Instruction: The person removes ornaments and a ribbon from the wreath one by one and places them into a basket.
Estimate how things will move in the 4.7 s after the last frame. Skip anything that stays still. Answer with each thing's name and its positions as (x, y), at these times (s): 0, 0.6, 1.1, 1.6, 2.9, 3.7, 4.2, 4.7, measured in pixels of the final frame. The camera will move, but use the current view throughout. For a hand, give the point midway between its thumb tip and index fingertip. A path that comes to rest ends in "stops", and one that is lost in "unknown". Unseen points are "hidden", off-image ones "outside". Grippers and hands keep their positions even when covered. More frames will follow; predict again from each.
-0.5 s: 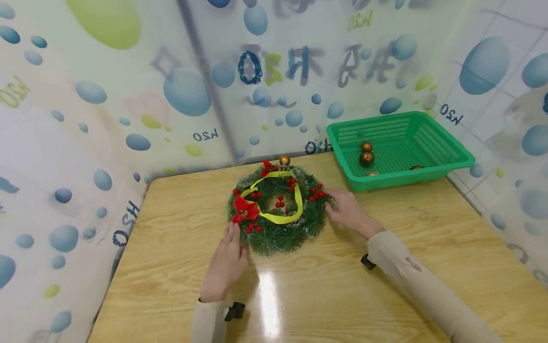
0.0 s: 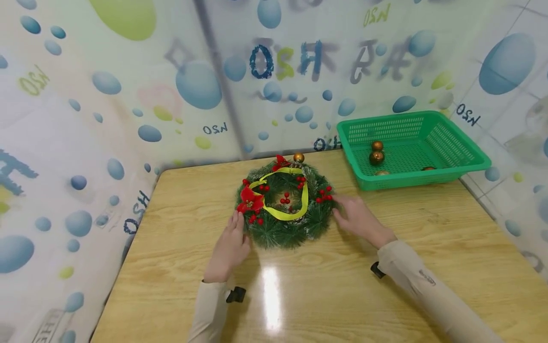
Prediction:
small gold ball ornament: (299, 158) (305, 160) (310, 163) (315, 166) (316, 167) (323, 174) (327, 181) (329, 186)
yellow ribbon: (286, 216) (282, 217) (279, 217) (276, 217) stops
left hand: (239, 223) (234, 216) (231, 211) (231, 205) (243, 232) unknown
right hand: (328, 203) (323, 212) (319, 221) (316, 228) (324, 202) (323, 213) (321, 222) (318, 229)

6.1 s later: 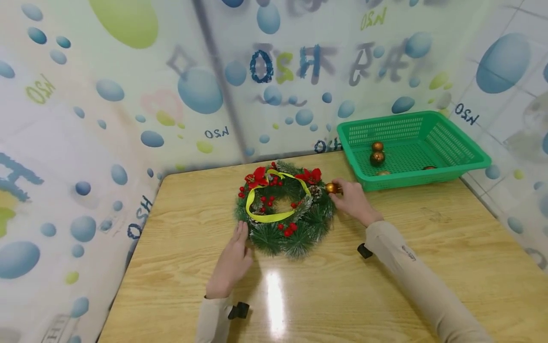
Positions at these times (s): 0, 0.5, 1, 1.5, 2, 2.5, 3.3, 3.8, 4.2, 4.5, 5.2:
small gold ball ornament: (330, 188) (329, 188) (331, 181) (346, 168) (374, 152) (398, 146) (387, 170) stops
right hand: (326, 189) (323, 190) (325, 182) (340, 169) (368, 154) (392, 148) (397, 148) (370, 151) (340, 161) (315, 171) (265, 208)

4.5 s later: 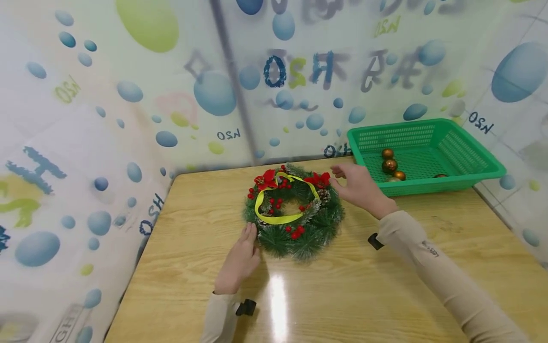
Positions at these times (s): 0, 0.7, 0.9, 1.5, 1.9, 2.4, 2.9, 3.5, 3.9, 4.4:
yellow ribbon: (283, 219) (283, 219) (276, 220) (272, 216) (285, 187) (310, 163) (325, 148) (357, 121) (390, 116) (417, 112)
right hand: (325, 175) (275, 209) (270, 215) (269, 219) (282, 188) (312, 153) (332, 127) (369, 98) (402, 81) (443, 76)

